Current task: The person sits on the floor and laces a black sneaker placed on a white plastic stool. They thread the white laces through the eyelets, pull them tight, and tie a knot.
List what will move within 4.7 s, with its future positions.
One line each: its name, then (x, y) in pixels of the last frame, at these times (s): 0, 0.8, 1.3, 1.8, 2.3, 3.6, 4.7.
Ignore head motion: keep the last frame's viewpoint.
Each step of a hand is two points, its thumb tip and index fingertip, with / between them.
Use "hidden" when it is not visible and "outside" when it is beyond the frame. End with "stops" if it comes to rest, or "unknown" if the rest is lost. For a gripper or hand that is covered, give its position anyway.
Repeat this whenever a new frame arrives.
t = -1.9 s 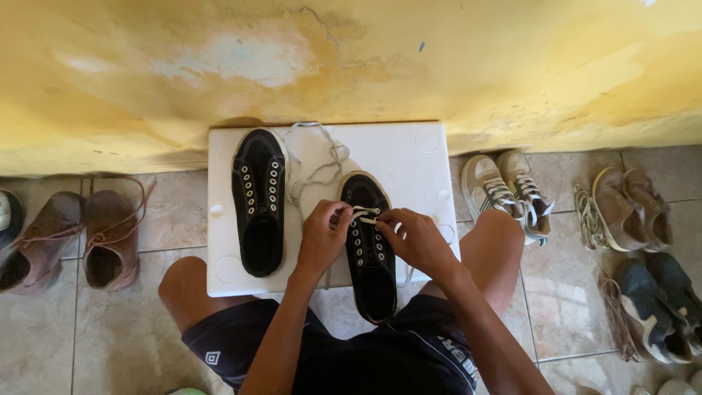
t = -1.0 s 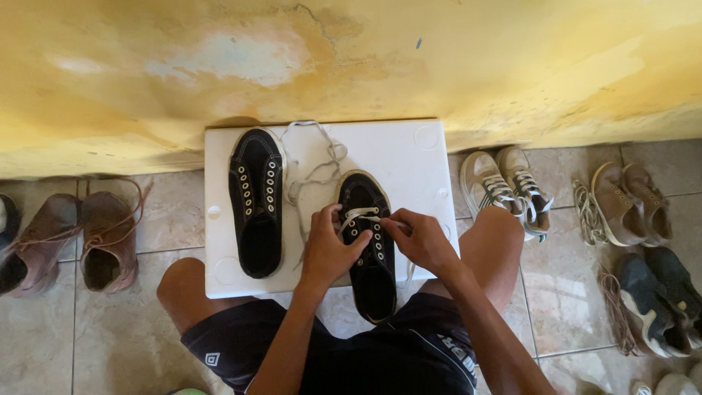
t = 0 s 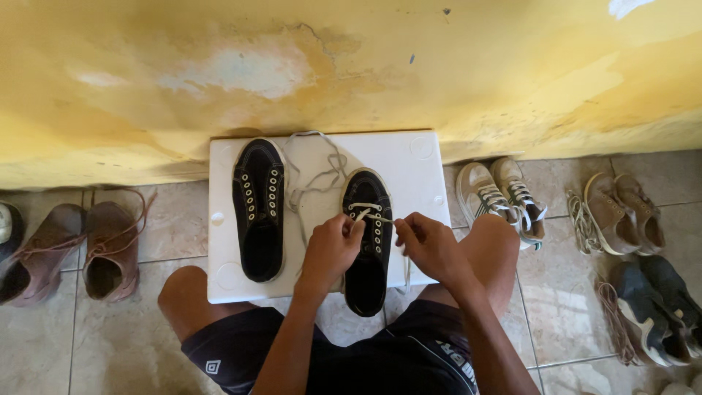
white shoelace: (367, 214) (369, 224) (383, 100) (400, 45) (415, 9) (378, 206) (374, 205)
left hand: (364, 221)/(354, 230) (381, 229)/(378, 238) (321, 3)/outside outside outside (365, 205)/(362, 202) (373, 188)/(359, 176)
right hand: (398, 223)/(398, 235) (369, 222)/(360, 210) (386, 105)/(377, 136) outside/(391, 29) outside (381, 222)/(387, 216) (378, 221)/(382, 210)

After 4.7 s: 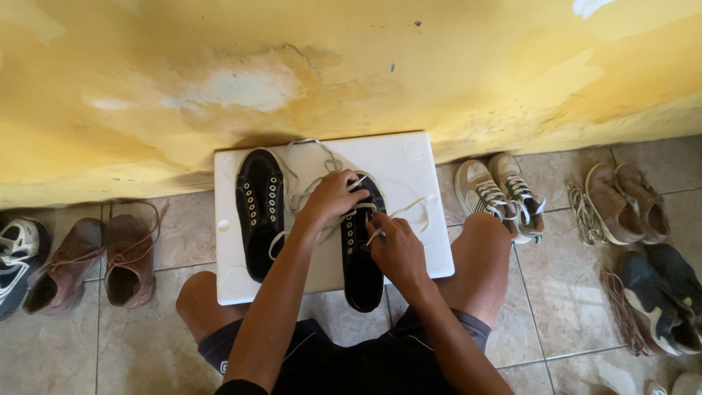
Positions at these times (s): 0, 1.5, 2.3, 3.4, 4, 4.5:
black sneaker: (363, 241) (349, 254) (349, 254) (366, 244) stops
white shoelace: (367, 210) (356, 104) (352, 210) (360, 218) (357, 215) (373, 222)
left hand: (367, 193)/(354, 181) outside (239, 86)/(257, 94) (370, 189)/(341, 169) (373, 185)/(346, 174) (366, 213)/(341, 205)
right hand: (370, 226)/(374, 214) outside (497, 45)/(465, 38) (362, 225)/(371, 223) (363, 230)/(368, 228) (430, 186)/(424, 173)

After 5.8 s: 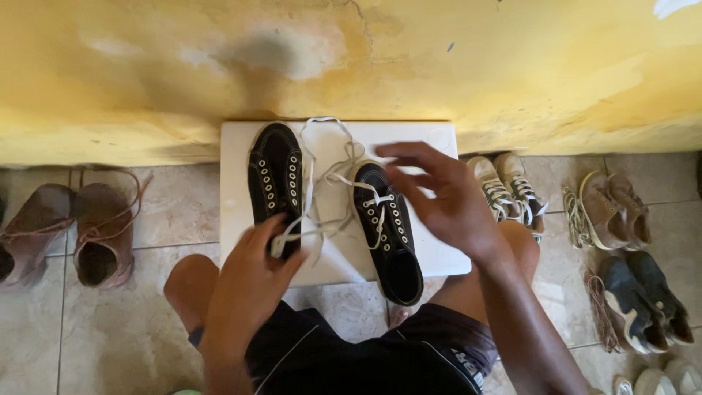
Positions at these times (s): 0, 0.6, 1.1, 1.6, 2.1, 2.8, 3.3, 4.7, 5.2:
black sneaker: (387, 233) (396, 239) (402, 249) stops
white shoelace: (356, 197) (383, 216) (379, 229) (324, 248) (359, 216) (383, 212) (383, 207) (406, 226) (414, 223)
left hand: (303, 251)/(277, 218) (380, 241)/(379, 221) (329, 262)/(328, 255) (309, 262)/(306, 248) (278, 274)/(274, 262) (331, 312)/(338, 308) (367, 222)/(365, 216) (346, 211)/(352, 206) (376, 233)/(373, 231)
right hand: (393, 180)/(382, 158) (423, 264)/(422, 237) (426, 267)/(423, 230) (341, 251)/(340, 242) (413, 189)/(412, 176) (423, 171)/(424, 154) (396, 234)/(392, 227) (544, 235)/(543, 235) (580, 214)/(576, 214)

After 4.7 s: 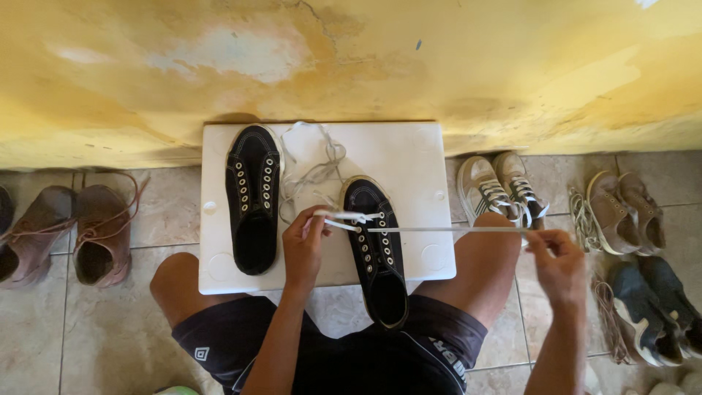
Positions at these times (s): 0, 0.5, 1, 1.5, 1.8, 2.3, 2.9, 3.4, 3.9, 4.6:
black sneaker: (375, 251) (375, 251) (377, 250) (379, 250) (377, 251) (377, 252) (378, 258) (373, 250) (379, 254) (391, 257)
white shoelace: (386, 227) (395, 224) (396, 221) (379, 220) (371, 221) (381, 221) (345, 228) (332, 228) (373, 217) (402, 199)
left hand: (322, 213)/(329, 207) (352, 235)/(348, 232) (367, 228)/(362, 219) (360, 225)/(356, 216) (379, 238)/(360, 218) (376, 250)/(362, 222) (239, 234)/(254, 239) (191, 295)/(172, 283) (369, 232)/(363, 213) (397, 181)/(395, 174)
right hand: (530, 234)/(531, 235) (568, 213)/(565, 213) (593, 194)/(593, 194) (398, 229)/(398, 207) (393, 229)/(394, 224) (447, 213)/(451, 212) (443, 200)/(448, 233) (348, 206)/(358, 201) (391, 188)/(385, 181) (457, 181)/(463, 175)

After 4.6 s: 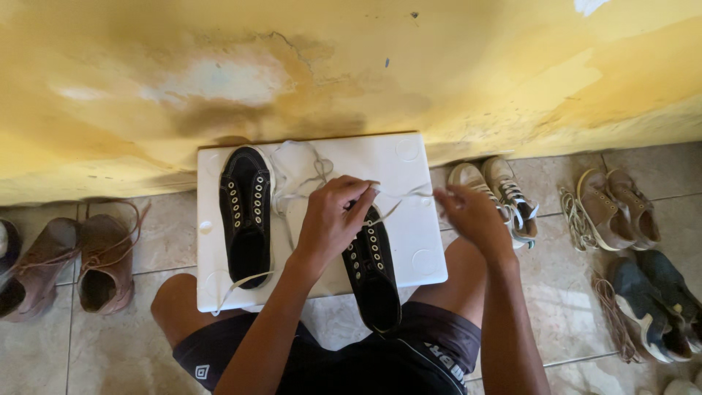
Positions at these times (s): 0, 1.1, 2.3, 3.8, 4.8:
white shoelace: (384, 208) (412, 174) (375, 216) (363, 227) (360, 233)
left hand: (374, 191)/(373, 186) (404, 179)/(413, 162) (368, 239)/(366, 231) (352, 257)/(346, 258) (348, 253)/(343, 249)
right hand: (435, 188)/(443, 182) (424, 178)/(420, 160) (399, 234)/(392, 228) (372, 263)/(389, 224) (375, 260)/(391, 230)

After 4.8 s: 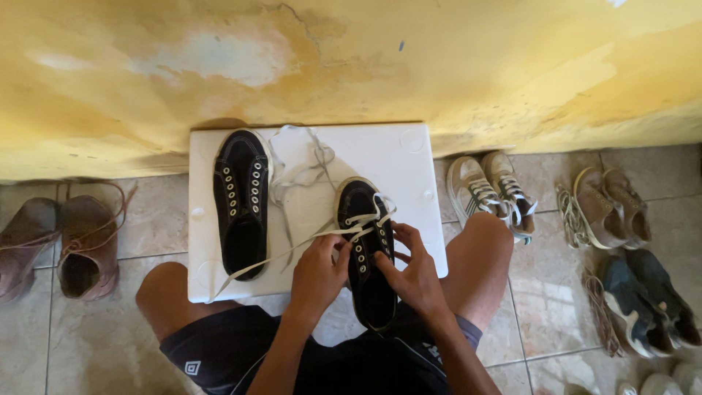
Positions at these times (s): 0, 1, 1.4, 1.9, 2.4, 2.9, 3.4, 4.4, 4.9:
white shoelace: (363, 225) (361, 229) (360, 227) (359, 230) (355, 233) (354, 226) (363, 229) (394, 235) (403, 223)
left hand: (350, 245)/(344, 241) (303, 309)/(290, 312) (359, 242)/(353, 234) (345, 255)/(338, 257) (333, 267)/(332, 271) (339, 252)/(337, 242) (230, 231)/(225, 227) (385, 237)/(383, 233) (420, 226)/(408, 238)
right hand: (378, 253)/(395, 223) (375, 256)/(394, 227) (384, 232)/(384, 217) (376, 253)/(389, 224) (370, 250)/(380, 226) (378, 216)/(377, 207) (490, 252)/(484, 256) (417, 248)/(412, 224) (436, 234)/(430, 214)

